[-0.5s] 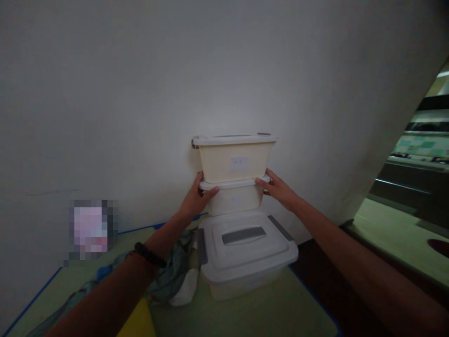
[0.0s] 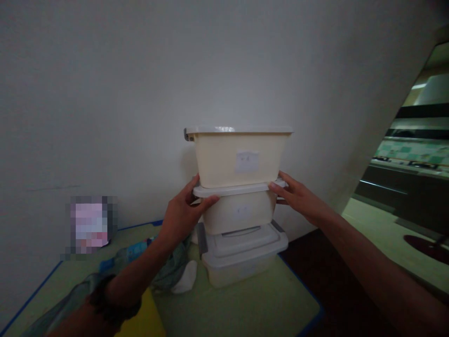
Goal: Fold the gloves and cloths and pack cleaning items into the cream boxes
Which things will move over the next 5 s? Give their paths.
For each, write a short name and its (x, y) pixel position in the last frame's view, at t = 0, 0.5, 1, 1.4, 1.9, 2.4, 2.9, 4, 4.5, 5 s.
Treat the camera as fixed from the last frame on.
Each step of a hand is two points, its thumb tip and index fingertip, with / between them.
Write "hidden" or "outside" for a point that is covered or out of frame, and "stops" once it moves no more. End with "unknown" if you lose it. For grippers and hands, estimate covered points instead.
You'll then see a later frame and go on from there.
cream box with white lid: (243, 259) (243, 259) (244, 253) (239, 230) (233, 218) (232, 214) (233, 218) (229, 215) stops
cream box with white lid: (239, 209) (244, 225) (247, 213) (243, 197) (236, 188) (236, 185) (235, 190) (224, 191) stops
cream box with grey latches: (239, 159) (250, 171) (253, 167) (245, 159) (237, 156) (236, 156) (236, 159) (237, 158) (217, 150) (143, 201)
white lid with grey handle: (239, 130) (252, 140) (253, 139) (245, 137) (237, 136) (236, 137) (237, 139) (238, 138) (217, 123) (151, 163)
left hand: (216, 196)/(199, 174) (223, 235)/(195, 196) (238, 244)/(208, 205) (232, 220)/(214, 193) (227, 209)/(209, 188) (224, 206)/(208, 188) (221, 208)/(209, 190) (203, 145)/(212, 146) (167, 132)/(183, 121) (61, 192)/(90, 180)
right hand: (270, 184)/(264, 171) (283, 203)/(283, 185) (278, 207)/(267, 204) (261, 199)/(261, 194) (252, 194)/(252, 191) unknown

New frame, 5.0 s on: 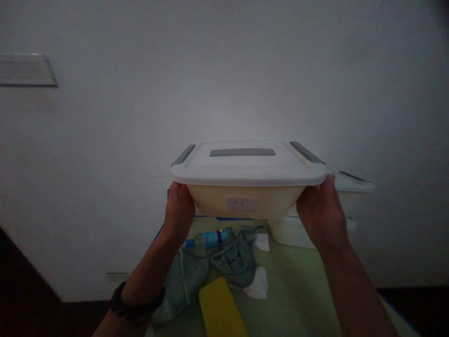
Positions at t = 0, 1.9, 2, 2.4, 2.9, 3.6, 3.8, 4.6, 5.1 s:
cream box with grey latches: (246, 195) (236, 275) (234, 273) (233, 274) (232, 257) (222, 258) (222, 255) (217, 259) (219, 261)
white lid with grey handle: (246, 159) (233, 238) (232, 237) (232, 238) (236, 226) (223, 231) (221, 225) (218, 228) (220, 230)
right hand: (327, 170)/(294, 153) (269, 222)/(275, 240) (268, 224)/(275, 242) (266, 227)/(272, 245) (270, 224)/(275, 238) (262, 218)/(261, 211) (258, 216)/(258, 220) (248, 218)/(252, 213) (255, 221)/(255, 225)

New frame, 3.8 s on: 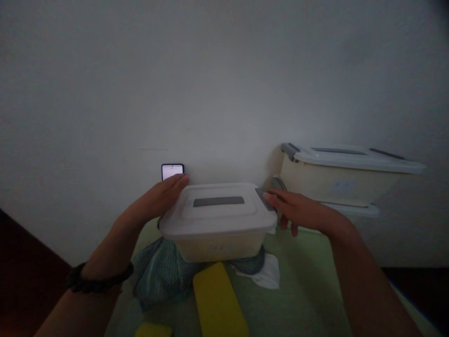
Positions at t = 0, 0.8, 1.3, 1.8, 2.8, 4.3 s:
cream box with grey latches: (219, 240) (212, 244) (214, 246) (212, 246) (215, 245) (218, 233)
white lid with grey handle: (219, 207) (217, 210) (219, 211) (218, 210) (203, 209) (324, 234)
left hand: (188, 179)/(192, 181) (205, 199)/(208, 186) (210, 203)/(213, 192) (207, 201)/(210, 190) (194, 196)/(197, 190) (223, 205)/(225, 193)
right hand: (264, 198)/(262, 202) (252, 200)/(256, 194) (260, 204)/(259, 208) (268, 209)/(259, 191) (221, 212)/(218, 206) (295, 192)/(319, 220)

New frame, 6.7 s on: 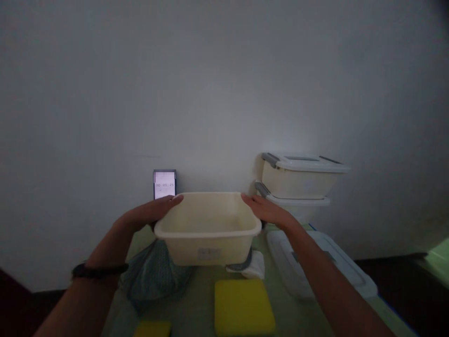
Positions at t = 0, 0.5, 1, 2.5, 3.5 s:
cream box with grey latches: (209, 227) (227, 199) (233, 202) (328, 245) (328, 245)
green textured cloth: (156, 276) (156, 276) (156, 276) (156, 276) (201, 235)
left hand: (188, 200)/(186, 212) (179, 169)/(187, 173) (186, 174)/(190, 183) (197, 288)/(206, 257) (196, 232)/(200, 231)
right hand: (242, 194)/(249, 210) (273, 172)/(269, 182) (279, 177)/(279, 174) (260, 245)/(252, 237) (224, 257)/(227, 229)

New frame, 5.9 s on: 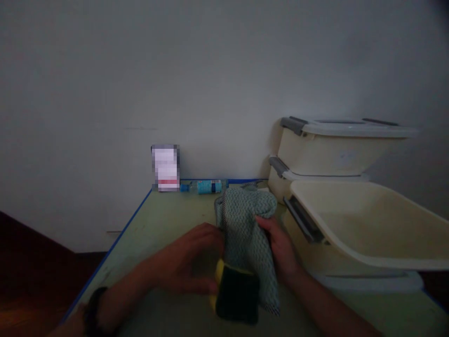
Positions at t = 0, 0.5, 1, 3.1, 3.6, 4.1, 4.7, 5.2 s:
green textured cloth: (249, 236) (249, 231) hidden (234, 280) (196, 249) (186, 232) (212, 226) (211, 231)
yellow sponge with green scouring pad: (236, 293) (248, 300) (181, 197) (201, 212) hidden hidden hidden hidden
left hand: (219, 288)/(227, 259) (232, 333)/(249, 306) (176, 198)/(173, 196) (179, 231)/(172, 226) (175, 200)/(178, 210) unknown
right hand: (258, 216)/(245, 202) (255, 218)/(247, 211) unknown

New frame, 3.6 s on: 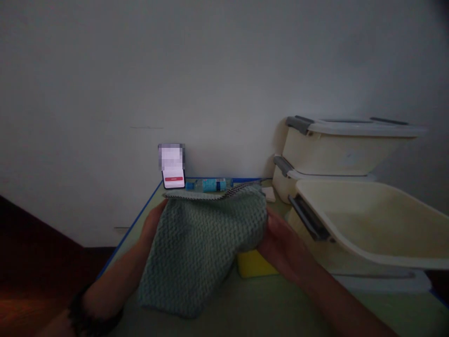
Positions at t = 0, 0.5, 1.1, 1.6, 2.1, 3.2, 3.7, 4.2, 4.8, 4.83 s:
green textured cloth: (203, 243) (195, 226) (217, 223) (216, 227) (213, 226) (204, 237) (201, 240) (205, 243) stops
right hand: (265, 218)/(252, 201) (250, 229)/(248, 199) (256, 212)/(257, 191) (260, 224)/(240, 221) (259, 216)/(251, 197) (240, 224)/(232, 224) (238, 226)/(230, 219) (238, 226)/(236, 208) (238, 225)/(231, 209) (237, 226)/(231, 209)

